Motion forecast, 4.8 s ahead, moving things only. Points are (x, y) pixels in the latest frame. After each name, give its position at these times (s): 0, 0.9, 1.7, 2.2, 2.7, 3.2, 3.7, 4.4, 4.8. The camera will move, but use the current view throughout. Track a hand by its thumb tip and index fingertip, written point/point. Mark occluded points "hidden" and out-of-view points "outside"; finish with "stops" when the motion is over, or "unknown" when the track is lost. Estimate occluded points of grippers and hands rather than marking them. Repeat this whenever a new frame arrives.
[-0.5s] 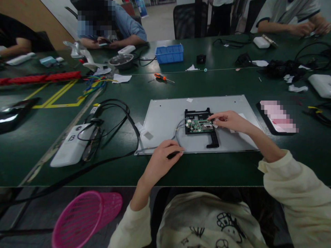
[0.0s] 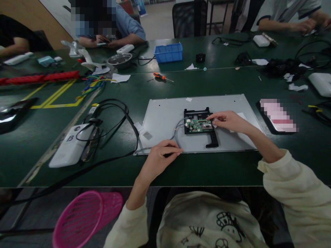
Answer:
short white tape piece: (215, 124) (218, 118) (215, 122) (216, 123) (214, 124) stops
left hand: (179, 153)/(184, 151) (178, 145)/(184, 142) (196, 118)/(202, 115) (195, 122)/(203, 118) (196, 122)/(204, 117) (196, 122)/(203, 118) (196, 122)/(203, 117) (197, 120)/(203, 116) (180, 97)/(182, 98)
right hand: (214, 123)/(207, 120) (218, 118)/(214, 115) (216, 122)/(215, 121) (215, 120)/(215, 120) (214, 124)/(213, 123) (213, 124)/(213, 125) (213, 124)/(212, 123) (215, 112)/(215, 114) (214, 112)/(210, 104)

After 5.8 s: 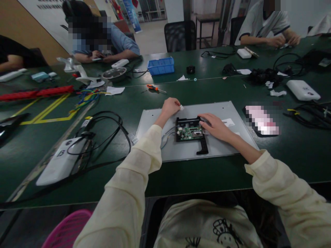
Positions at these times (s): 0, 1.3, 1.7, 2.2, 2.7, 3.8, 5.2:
small white tape piece: (182, 107) (193, 116) stops
left hand: (179, 108)/(180, 106) (191, 118)/(192, 115) (172, 112)/(172, 112) (142, 123)/(143, 123) (139, 136)/(138, 132) (192, 117)/(191, 120) (187, 116)/(187, 118)

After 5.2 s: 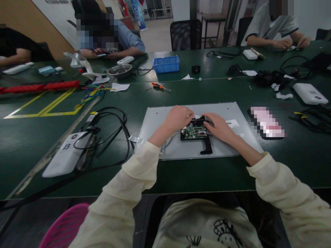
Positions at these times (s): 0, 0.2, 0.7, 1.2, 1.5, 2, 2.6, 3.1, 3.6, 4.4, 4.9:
long white tape strip: (137, 140) (137, 140) (140, 142) (143, 142) (145, 137) (162, 137) (160, 138) (164, 141) (163, 143) (165, 141) (166, 142)
left hand: (192, 115)/(192, 116) (176, 111)/(177, 112) (139, 134)/(138, 131) (139, 139)/(138, 137) (144, 134)/(145, 132) (161, 137)/(163, 132) (161, 138)/(161, 129) (164, 141)/(165, 140) (164, 143)/(166, 142) (166, 147)/(164, 138) (167, 148)/(165, 138)
right hand: (205, 123)/(201, 116) (205, 123)/(201, 116) (206, 124)/(202, 117) (205, 124)/(201, 117) (206, 123)/(202, 115) (188, 141)/(177, 131) (172, 165)/(167, 153) (173, 163)/(167, 154) (171, 162)/(167, 153) (172, 175)/(167, 154) (174, 172)/(168, 153)

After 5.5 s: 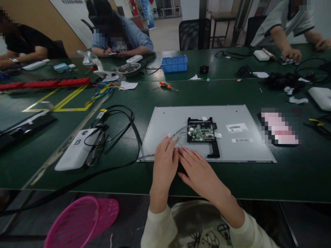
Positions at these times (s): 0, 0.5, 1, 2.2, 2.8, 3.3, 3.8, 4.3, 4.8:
short white tape piece: (218, 136) (218, 136) (218, 136) (218, 136) (218, 136) (218, 134) (229, 129) hidden hidden
small white tape piece: (204, 118) (204, 118) (204, 118) (204, 118) (204, 118) (204, 118) (204, 118) (206, 118) (214, 110)
long white tape strip: (175, 142) (176, 144) (176, 144) (157, 134) stops
left hand: (175, 150)/(178, 142) (176, 150)/(175, 139) (177, 150)/(176, 138) (159, 140)/(159, 140) (204, 156)/(205, 142) stops
right hand: (181, 173)/(177, 154) (181, 173)/(176, 154) (184, 169)/(178, 155) (193, 160)/(185, 153) (227, 143)/(221, 133) (220, 136)/(216, 132) (228, 123)/(225, 118) (207, 120)/(203, 120) (215, 113)/(211, 113)

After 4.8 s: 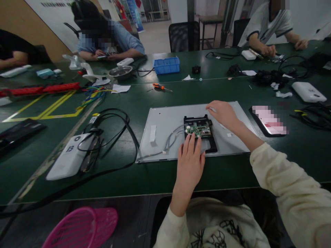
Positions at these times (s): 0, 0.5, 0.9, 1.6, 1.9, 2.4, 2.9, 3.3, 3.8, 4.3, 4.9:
small white tape piece: (208, 108) hidden hidden (216, 114) (216, 114) (216, 114) (215, 114) (201, 111) (190, 116) stops
left hand: (203, 153)/(202, 139) (200, 152)/(201, 136) (196, 133)/(197, 110) (193, 139)/(193, 115) (193, 138)/(193, 114) (193, 139)/(192, 114) (193, 139)/(191, 114) (193, 139)/(191, 113) (194, 139)/(191, 113) (194, 140)/(191, 113) (196, 139)/(199, 126)
right hand: (209, 111)/(205, 111) (214, 117)/(209, 112) (208, 137)/(202, 115) (214, 120)/(210, 109) (218, 116)/(216, 113) (217, 117)/(216, 116) (218, 114)/(215, 115) (202, 112)/(199, 113) (191, 120)/(188, 119) (210, 112)/(205, 111) (226, 123)/(224, 119)

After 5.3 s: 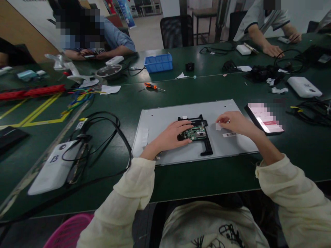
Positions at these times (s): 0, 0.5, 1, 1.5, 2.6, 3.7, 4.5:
short white tape piece: (219, 126) (211, 127) (208, 131) (208, 133) stops
long white tape strip: (145, 136) (145, 136) (145, 136) (145, 136) (145, 141) (166, 146) (166, 146)
left hand: (191, 142)/(195, 128) (191, 141)/(195, 128) (191, 141)/(195, 128) (191, 142)/(195, 128) (149, 132)/(150, 130) (164, 136)/(162, 135) (168, 140)/(168, 140)
right hand: (220, 124)/(216, 124) (215, 126)/(211, 124) (210, 131)/(209, 130) (208, 132)/(208, 132) (210, 127)/(207, 129) (199, 134)/(193, 132) (175, 172)/(168, 154)

